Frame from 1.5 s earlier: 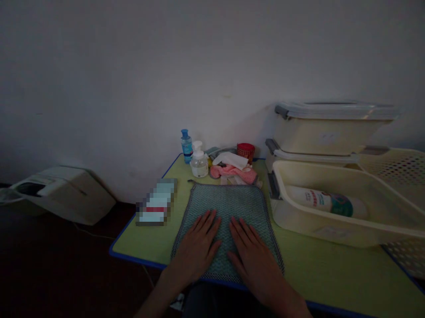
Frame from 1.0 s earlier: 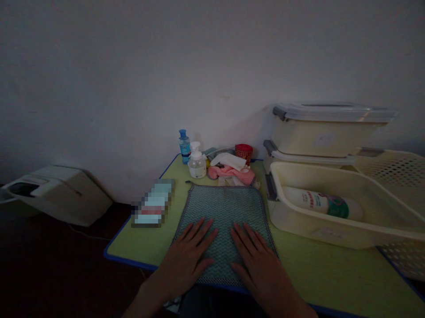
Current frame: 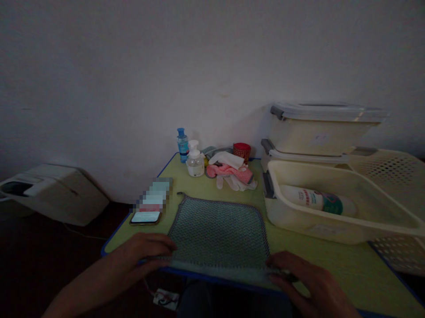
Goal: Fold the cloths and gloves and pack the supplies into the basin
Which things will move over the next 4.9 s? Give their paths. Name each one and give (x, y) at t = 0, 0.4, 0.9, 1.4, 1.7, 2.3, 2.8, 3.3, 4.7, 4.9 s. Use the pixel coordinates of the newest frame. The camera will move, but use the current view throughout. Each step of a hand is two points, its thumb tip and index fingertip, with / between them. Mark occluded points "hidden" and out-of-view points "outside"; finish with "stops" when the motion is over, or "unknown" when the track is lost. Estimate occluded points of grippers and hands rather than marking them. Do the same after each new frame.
green-gray mesh cloth: (219, 238) (220, 227) stops
left hand: (162, 257)/(172, 252) (195, 202)/(194, 203) (196, 196)/(195, 201) (197, 197)/(196, 200) (197, 197)/(196, 198) (198, 198)/(195, 196) (196, 196)/(192, 198) (230, 203)/(232, 200) (234, 204)/(229, 209) (226, 202)/(220, 208)
right hand: (275, 270)/(267, 275) (254, 215)/(248, 215) (256, 214)/(250, 212) (254, 210)/(247, 207) (254, 210)/(245, 208) (255, 212)/(246, 208) (249, 210)/(247, 213) (247, 209)/(245, 211) (250, 206)/(250, 214) (251, 207)/(249, 213)

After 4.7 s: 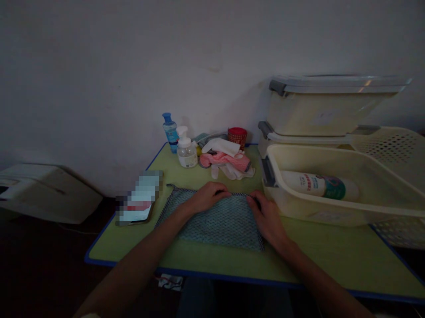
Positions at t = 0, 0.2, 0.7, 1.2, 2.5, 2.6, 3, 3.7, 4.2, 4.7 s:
green-gray mesh cloth: (212, 219) (213, 219) (212, 219) (213, 219) (215, 217) (215, 215) (214, 217) (214, 219) (215, 216) (227, 202)
left hand: (230, 194)/(226, 200) (222, 193)/(216, 199) (212, 195)/(212, 198) (213, 193)/(212, 196) (203, 214)/(200, 190) (198, 211)/(194, 189) (196, 212)/(192, 189) unknown
right hand: (248, 196)/(248, 204) (249, 196)/(247, 203) (249, 197)/(245, 200) (249, 200)/(246, 202) (232, 229)/(232, 204) (232, 228)/(232, 204) (232, 229)/(233, 205) (260, 245)/(251, 244) (265, 236)/(253, 226) (249, 205)/(252, 190)

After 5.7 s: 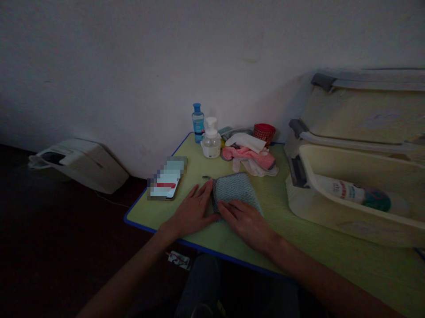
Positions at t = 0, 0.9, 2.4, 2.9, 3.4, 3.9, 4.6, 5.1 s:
green-gray mesh cloth: (236, 196) (235, 198) (238, 200) (236, 198) (233, 199) (233, 200) (245, 210) (245, 212)
left hand: (220, 214)/(214, 181) (223, 231)/(215, 181) (256, 213)/(249, 183) (254, 218)/(250, 186) (249, 216)/(252, 186) (241, 219)/(238, 183) (257, 239)/(249, 194) (217, 192)/(221, 186)
right hand: (226, 214)/(217, 207) (221, 221)/(215, 218) (267, 188)/(256, 177) (252, 190)/(243, 176) (230, 196)/(235, 176) (229, 196)/(236, 181) (241, 215)/(246, 192) (242, 213)/(240, 196)

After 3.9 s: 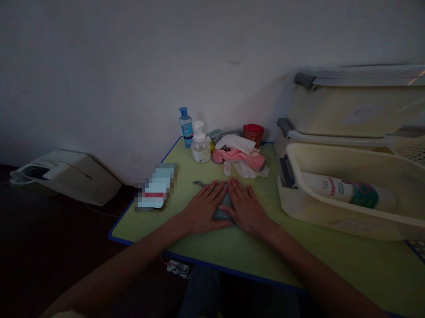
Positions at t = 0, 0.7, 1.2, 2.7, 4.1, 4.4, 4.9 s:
green-gray mesh cloth: (224, 204) (237, 214) (236, 216) (245, 199) stops
left hand: (233, 223)/(229, 186) (250, 244)/(240, 197) (207, 197)/(211, 191) (226, 221)/(234, 221) (232, 215)/(234, 220) (225, 218)/(235, 218) (236, 213)/(233, 218)
right hand: (220, 201)/(227, 183) (233, 220)/(238, 194) (233, 218)/(231, 200) (243, 213)/(239, 212) (244, 221)/(241, 218) (241, 213)/(239, 218) (243, 206)/(240, 211)

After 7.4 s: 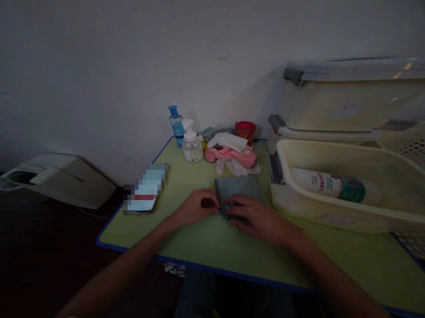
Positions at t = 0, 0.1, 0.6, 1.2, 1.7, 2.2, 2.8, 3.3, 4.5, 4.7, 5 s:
green-gray mesh cloth: (240, 195) (240, 196) (240, 197) (233, 204) stops
left hand: (218, 209)/(219, 209) (216, 200)/(218, 200) (239, 198)/(245, 187) (234, 224)/(235, 187) (235, 224)/(235, 187) (232, 218)/(232, 183) unknown
right hand: (231, 220)/(224, 220) (230, 221)/(226, 223) (239, 223)/(231, 223) (232, 210)/(232, 187) (231, 211)/(233, 187) (237, 206)/(233, 183) (230, 215)/(232, 188) (238, 201)/(232, 184) (247, 227)/(242, 225) (247, 223)/(245, 225) (250, 221)/(239, 218)

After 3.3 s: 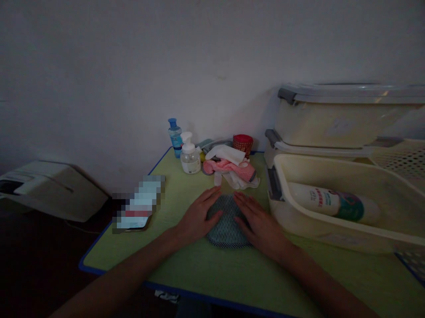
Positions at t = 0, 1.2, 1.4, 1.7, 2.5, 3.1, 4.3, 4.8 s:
green-gray mesh cloth: (228, 221) (230, 219) (230, 218) (229, 219) (229, 214) (229, 212) (230, 217) (231, 219)
left hand: (221, 211)/(225, 191) (229, 249)/(230, 235) (229, 258)/(230, 235) (230, 246)/(230, 232) (230, 250)/(230, 230) (227, 226)/(226, 226) (223, 235)/(223, 235) (222, 220)/(214, 228)
right hand: (236, 217)/(230, 198) (246, 246)/(241, 244) (246, 242)/(244, 244) (249, 239)/(238, 237) (254, 235)/(241, 233) (244, 227)/(240, 229) (243, 239)/(241, 244) (242, 223)/(242, 227)

